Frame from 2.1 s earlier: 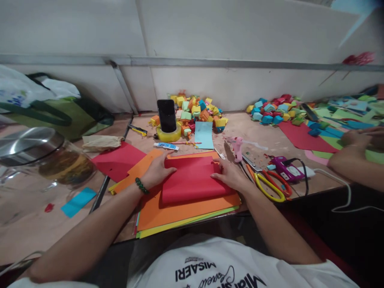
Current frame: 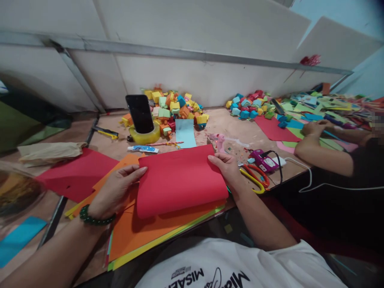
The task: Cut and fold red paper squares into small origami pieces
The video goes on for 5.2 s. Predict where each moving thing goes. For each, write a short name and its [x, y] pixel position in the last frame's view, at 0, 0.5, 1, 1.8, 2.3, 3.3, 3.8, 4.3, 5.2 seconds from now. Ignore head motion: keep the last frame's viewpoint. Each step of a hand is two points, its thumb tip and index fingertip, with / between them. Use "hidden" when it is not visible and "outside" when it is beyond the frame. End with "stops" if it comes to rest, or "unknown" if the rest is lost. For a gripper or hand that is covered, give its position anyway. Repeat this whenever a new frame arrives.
left hand: [154, 170]/[142, 174] [151, 169]/[139, 172] [144, 168]/[135, 173] [143, 169]/[132, 175] [144, 170]/[133, 173] [146, 177]/[145, 179] [152, 180]/[159, 182] [178, 193]/[180, 178] [179, 197]/[186, 178]
right hand: [208, 157]/[209, 163] [210, 158]/[213, 167] [208, 156]/[210, 162] [206, 156]/[209, 164] [208, 157]/[209, 164] [199, 169]/[205, 173] [199, 169]/[201, 165] [198, 168]/[200, 167] [193, 212]/[190, 213]

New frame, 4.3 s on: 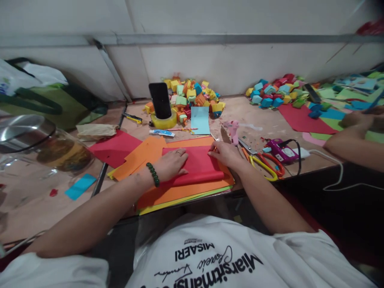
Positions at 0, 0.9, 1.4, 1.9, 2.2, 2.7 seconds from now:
left hand: [189, 170]/[192, 159] [190, 173]/[197, 159] [191, 175]/[197, 160] [196, 186]/[203, 171] [188, 220]/[191, 185] [174, 217]/[174, 186]
right hand: [209, 152]/[211, 151] [201, 186]/[199, 188] [197, 192]/[194, 189] [217, 186]/[216, 189] [219, 187]/[216, 189] [208, 192]/[202, 189]

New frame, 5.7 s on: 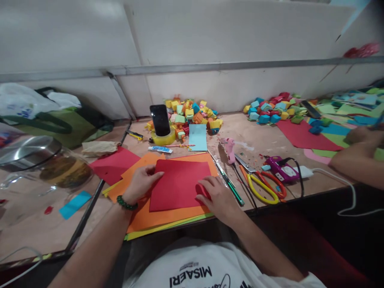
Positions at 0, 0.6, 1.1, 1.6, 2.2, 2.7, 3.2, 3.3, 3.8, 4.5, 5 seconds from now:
red paper sheet: [181, 183] [188, 183] [190, 187] [187, 188] [188, 187] [189, 187] [183, 184] stops
right hand: [199, 191]/[199, 182] [210, 171]/[214, 158] [213, 172]/[218, 160] [212, 170]/[216, 158] [213, 169]/[218, 159] [213, 172]/[219, 160] [207, 171]/[210, 158] [207, 173]/[210, 157] [209, 175]/[210, 159] stops

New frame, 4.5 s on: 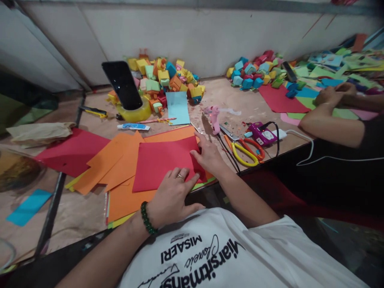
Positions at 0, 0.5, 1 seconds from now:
left hand: [205, 206]/[198, 175] [195, 221]/[191, 181] [182, 215]/[168, 175]
right hand: [193, 150]/[193, 133] [194, 151]/[193, 132] [189, 183]/[177, 185]

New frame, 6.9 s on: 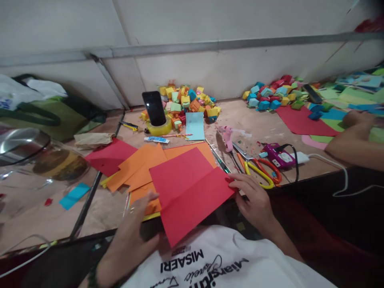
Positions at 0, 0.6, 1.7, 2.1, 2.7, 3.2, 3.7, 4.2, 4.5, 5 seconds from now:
red paper sheet: [189, 190] [189, 178] [185, 179] [186, 177] [185, 178] [179, 172] [179, 174] [179, 173] [182, 173] [180, 168]
green-handled knife: [221, 162] [221, 162] [221, 162] [221, 162] [221, 162] [222, 167] [223, 165] [225, 172] [227, 188] [231, 192]
right hand: [237, 188]/[228, 188] [218, 172]/[221, 152] [209, 196]/[210, 187] [209, 197]/[209, 188] [231, 182]/[228, 181] [229, 174]/[229, 175] [232, 175]/[230, 171] [232, 177]/[229, 174] [231, 189]/[229, 188] [235, 194]/[232, 192]

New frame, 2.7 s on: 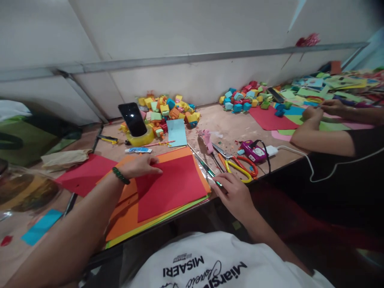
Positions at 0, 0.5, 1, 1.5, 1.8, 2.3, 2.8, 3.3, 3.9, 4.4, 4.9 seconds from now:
red paper sheet: [170, 186] [165, 180] [164, 182] [163, 182] [167, 181] [164, 176] [164, 177] [165, 177] [174, 178] stops
green-handled knife: [208, 170] [206, 169] [206, 166] [206, 173] [210, 188] [215, 192] [208, 194] [198, 197] [208, 196] [197, 199] [179, 206]
left hand: [161, 169]/[149, 168] [167, 174]/[163, 160] [168, 173]/[161, 164] [162, 168]/[160, 168] [166, 169]/[165, 160] [184, 192]/[189, 174] unknown
right hand: [213, 182]/[211, 181] [213, 175]/[213, 176] [215, 176]/[213, 171] [213, 177]/[211, 175] [214, 189]/[213, 189] [219, 193]/[216, 192] [215, 194]/[211, 192] [211, 199]/[207, 197] [213, 197]/[209, 194] [204, 200]/[201, 198] [188, 206]/[186, 204]

